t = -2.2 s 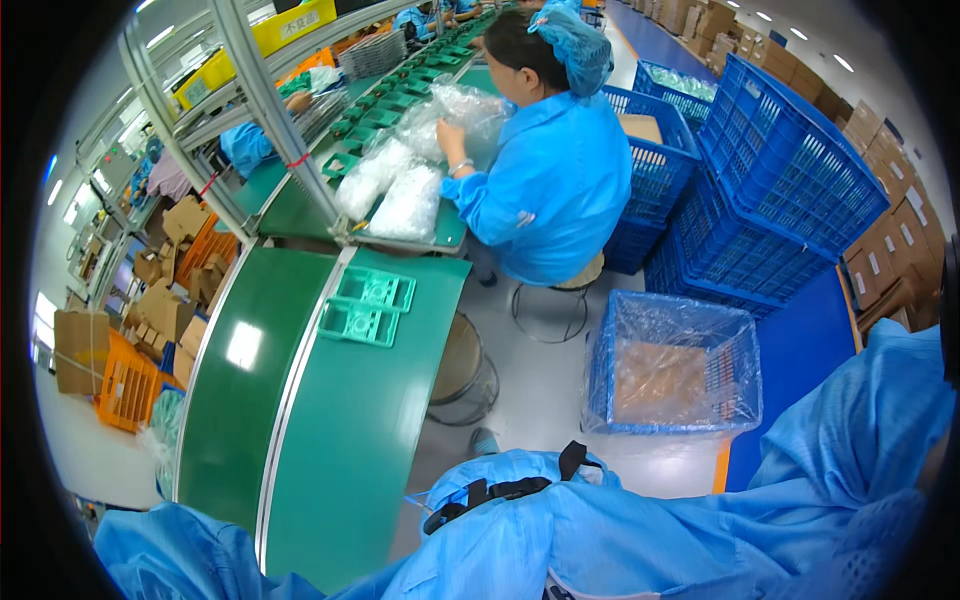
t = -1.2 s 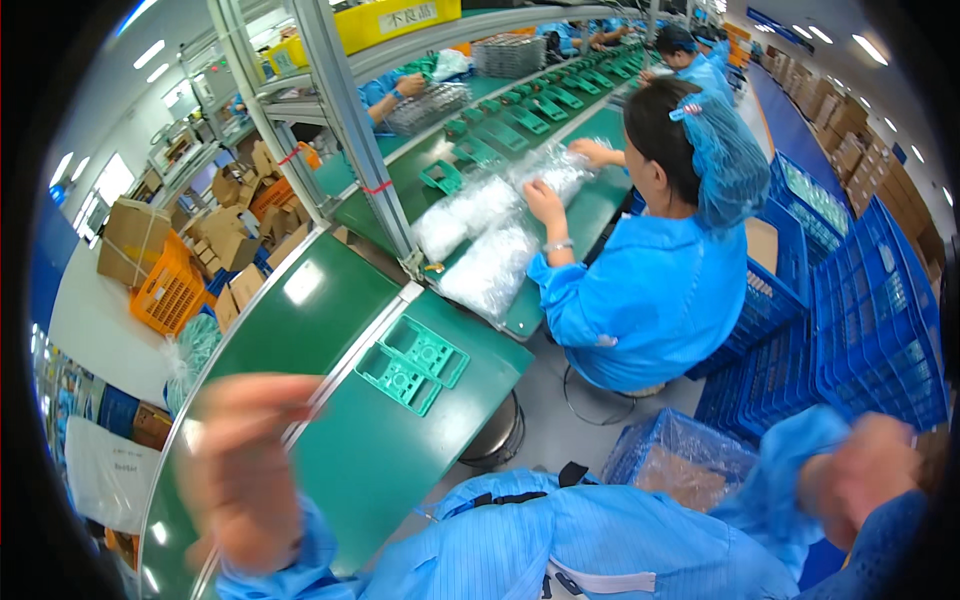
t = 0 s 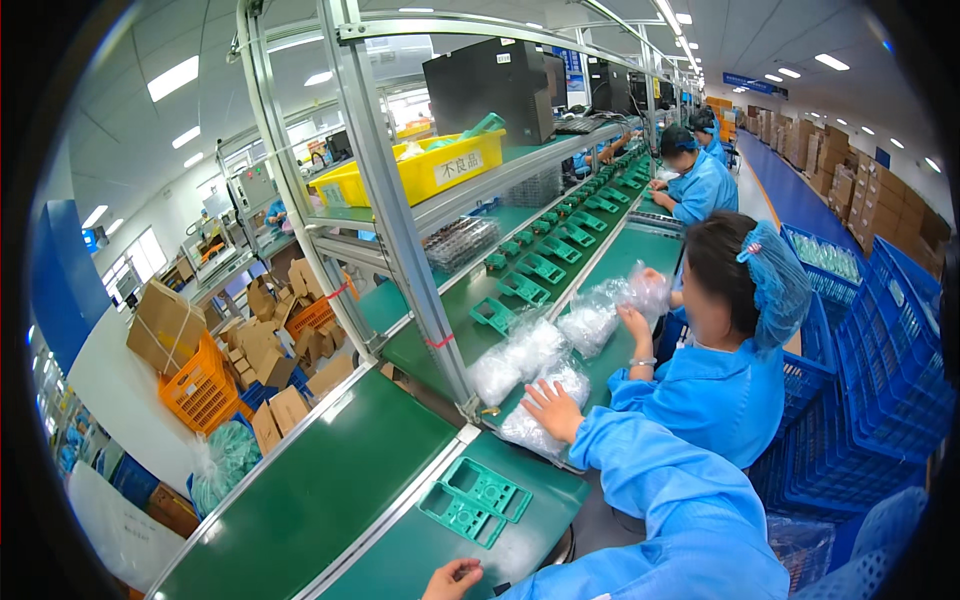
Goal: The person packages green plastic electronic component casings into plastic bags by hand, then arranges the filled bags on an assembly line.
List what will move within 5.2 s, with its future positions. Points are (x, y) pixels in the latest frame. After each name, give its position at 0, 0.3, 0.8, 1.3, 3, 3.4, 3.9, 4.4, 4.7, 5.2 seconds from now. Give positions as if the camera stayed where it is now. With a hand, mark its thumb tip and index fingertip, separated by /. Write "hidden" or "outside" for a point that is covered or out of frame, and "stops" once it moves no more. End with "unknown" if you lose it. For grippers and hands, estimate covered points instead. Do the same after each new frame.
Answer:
bundle of clear plastic bags: (540, 417) (542, 420) (475, 479) (396, 487) (821, 588) outside stops
bundle of clear plastic bags: (514, 360) (514, 360) (514, 360) (505, 379) (833, 525) (766, 579) stops
left hand: (481, 573)/(478, 563) (470, 567)/(468, 558) (432, 499)/(421, 485) (410, 475)/(399, 460) (624, 586)/(635, 567) outside outside/(590, 584) outside unknown
right hand: (545, 415)/(525, 398) (541, 422)/(534, 421) (523, 458)/(479, 457) (511, 365)/(506, 361) (845, 588)/(855, 577) outside outside outside outside outside

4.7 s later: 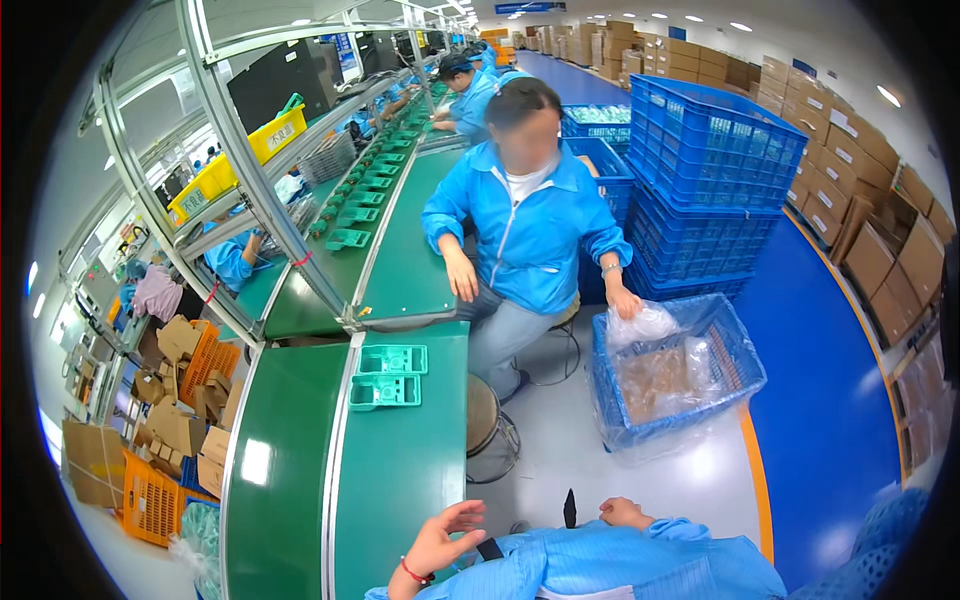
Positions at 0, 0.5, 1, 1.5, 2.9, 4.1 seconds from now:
right hand: (598, 518)/(600, 509) outside/(641, 597) outside (623, 590)/(629, 590) (657, 556)/(659, 553) (621, 420)/(624, 425)

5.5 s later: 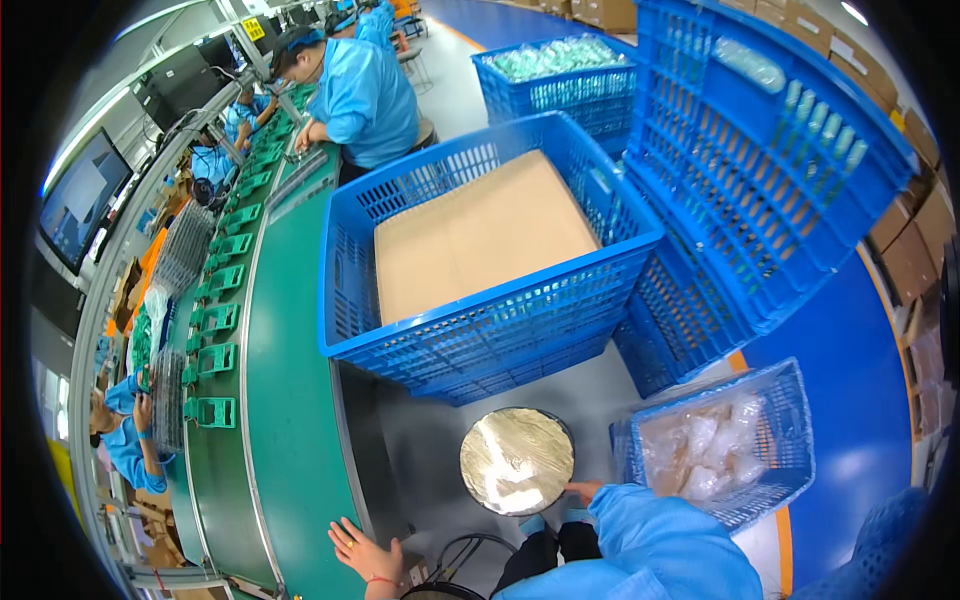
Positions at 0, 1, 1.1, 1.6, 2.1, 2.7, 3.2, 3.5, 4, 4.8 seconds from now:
round stool with pale wooden seat: (516, 460) (588, 443) (584, 440) (613, 427) stops
brown cardboard sheet: (480, 240) (480, 240) (480, 240) (480, 240) (477, 248) (483, 244) (462, 248) (443, 208) hidden (781, 41)
left hand: (394, 545)/(340, 522) (395, 545)/(345, 518) (392, 546)/(342, 520) (390, 540)/(359, 521) (346, 483)/(325, 480) (346, 382)/(338, 370) (381, 336)/(379, 316) (344, 342)/(343, 331) (381, 302)/(383, 291) (382, 326)/(383, 312)
right hand: (564, 485)/(578, 496) (623, 438)/(639, 430) (621, 444)/(640, 432) (510, 283)/(505, 258) (496, 314)/(464, 287) (484, 292)/(469, 278) (521, 274)/(510, 262) (473, 204)/(466, 191) unknown

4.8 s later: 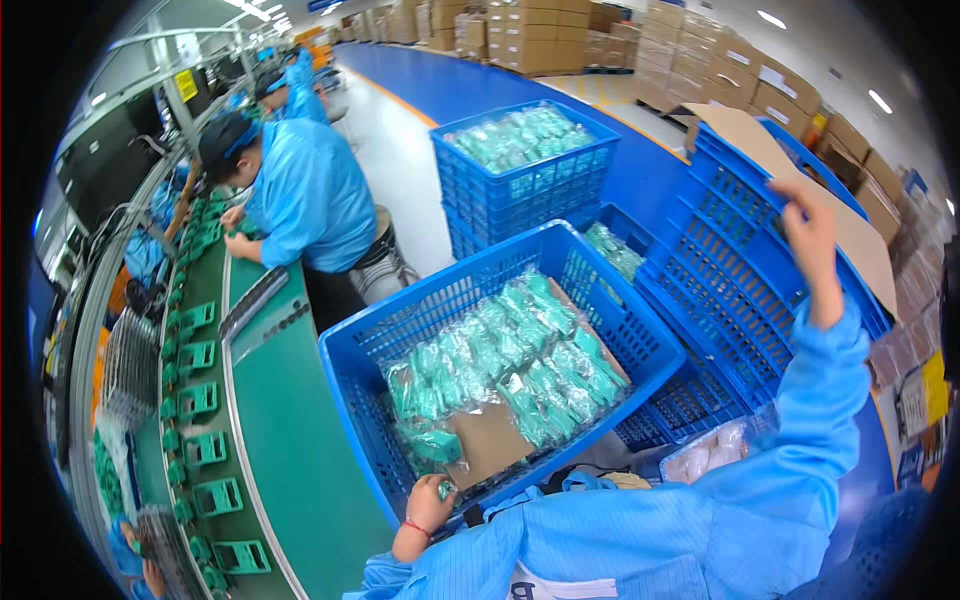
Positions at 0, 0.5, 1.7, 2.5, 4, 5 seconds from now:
bunch of bagged green casings: (562, 390) (563, 399) (315, 537) (332, 579) stops
bunch of bagged green casings: (477, 348) (477, 348) (477, 348) (467, 370) (506, 411) (467, 359)
left hand: (455, 492)/(447, 477) (511, 438)/(504, 447) (321, 581)/(316, 572) (371, 523)/(353, 514) (469, 453)/(448, 464) (429, 448)/(415, 438)
right hand: (782, 216)/(769, 196) (585, 378)/(590, 370) (304, 485)/(307, 471) (512, 308)/(522, 291) (554, 360)/(548, 359) (535, 266)/(516, 283)

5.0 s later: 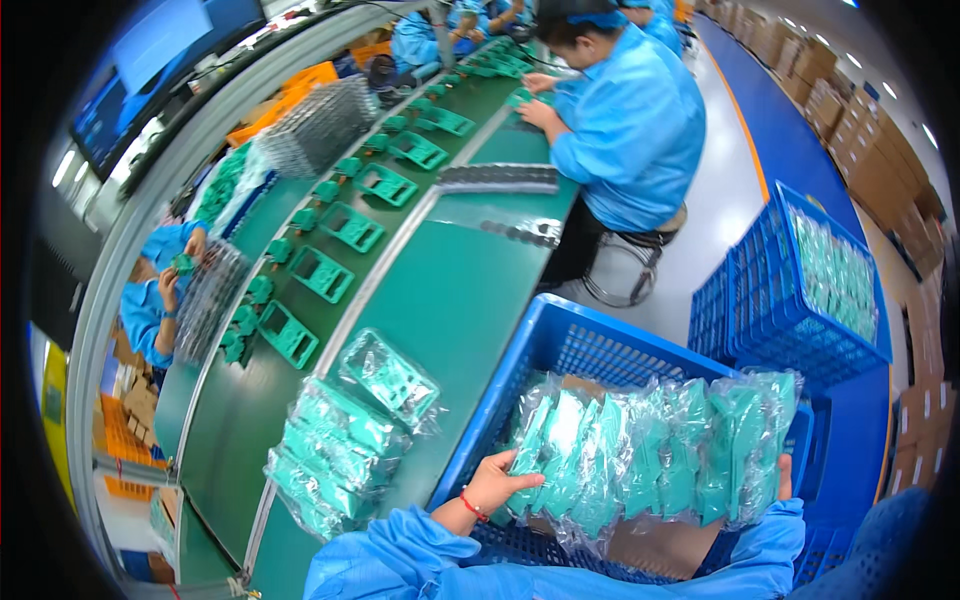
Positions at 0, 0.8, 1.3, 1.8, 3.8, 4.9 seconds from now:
bunch of bagged green casings: (653, 453) (402, 339) (424, 324) (410, 335) stops
green plastic casing: (390, 376) (330, 438) (289, 481) (302, 547) (278, 541) (223, 459)
clear plastic bag: (393, 379) (326, 432) (285, 465) (307, 530) (369, 539) (421, 496)
left hand: (536, 481)/(535, 456) (343, 423)/(333, 413) (276, 506)/(273, 482) (274, 590)/(252, 556) (311, 586)/(304, 553) (269, 496)/(235, 480)
right hand: (779, 447)/(749, 433) (460, 259)/(472, 260) (448, 265)/(463, 240) (335, 558)/(316, 528) (287, 534)/(289, 536) (334, 476)/(323, 450)

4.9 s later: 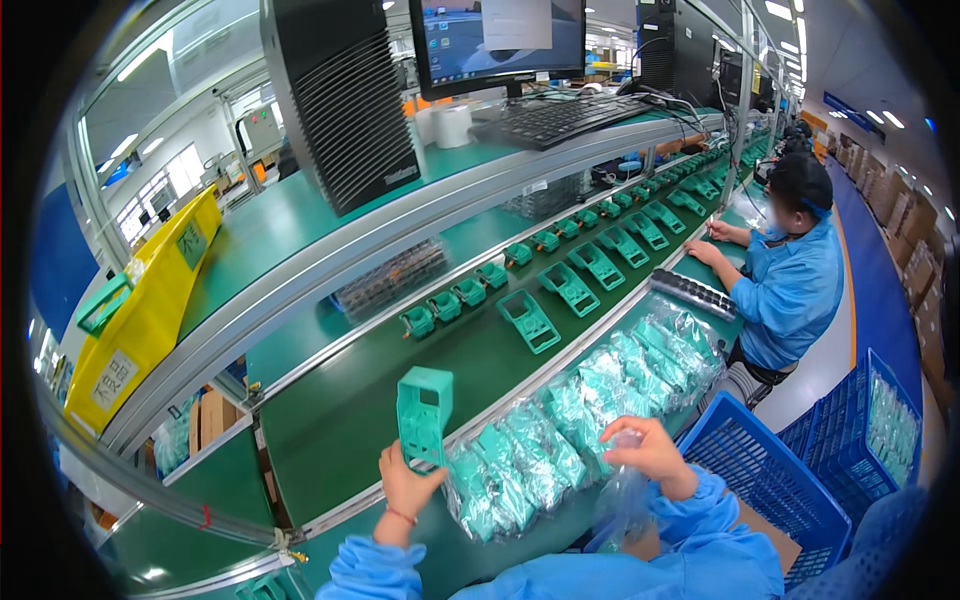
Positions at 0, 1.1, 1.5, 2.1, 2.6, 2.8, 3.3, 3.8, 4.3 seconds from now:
green plastic casing: (425, 415) (471, 360) stops
green plastic casing: (576, 420) (543, 436) (514, 474) (480, 501) (444, 494) (448, 511) (446, 540) (385, 442) (424, 383)
clear plastic bag: (621, 507) (599, 482) (578, 534) (567, 548) (568, 565) (506, 570) (498, 568) (560, 525) (562, 528)
clear plastic bag: (576, 420) (546, 435) (521, 470) (536, 490) (551, 549) (495, 562) (491, 562) (553, 519) (557, 522)
left hand: (442, 469)/(404, 440) (500, 497)/(506, 484) (419, 481)/(448, 444) (413, 514)/(431, 506) (422, 543)/(437, 533) (429, 552)/(436, 535) (411, 565)/(409, 561) (383, 483)/(374, 479) (422, 405)/(431, 417)
right hand: (609, 463)/(603, 440) (600, 419)/(600, 417) (571, 474)/(565, 475) (573, 477)/(578, 460) (537, 525)/(516, 498) (477, 525)/(471, 503) (498, 533)/(482, 495) (545, 500)/(559, 458) (563, 480)/(587, 460)

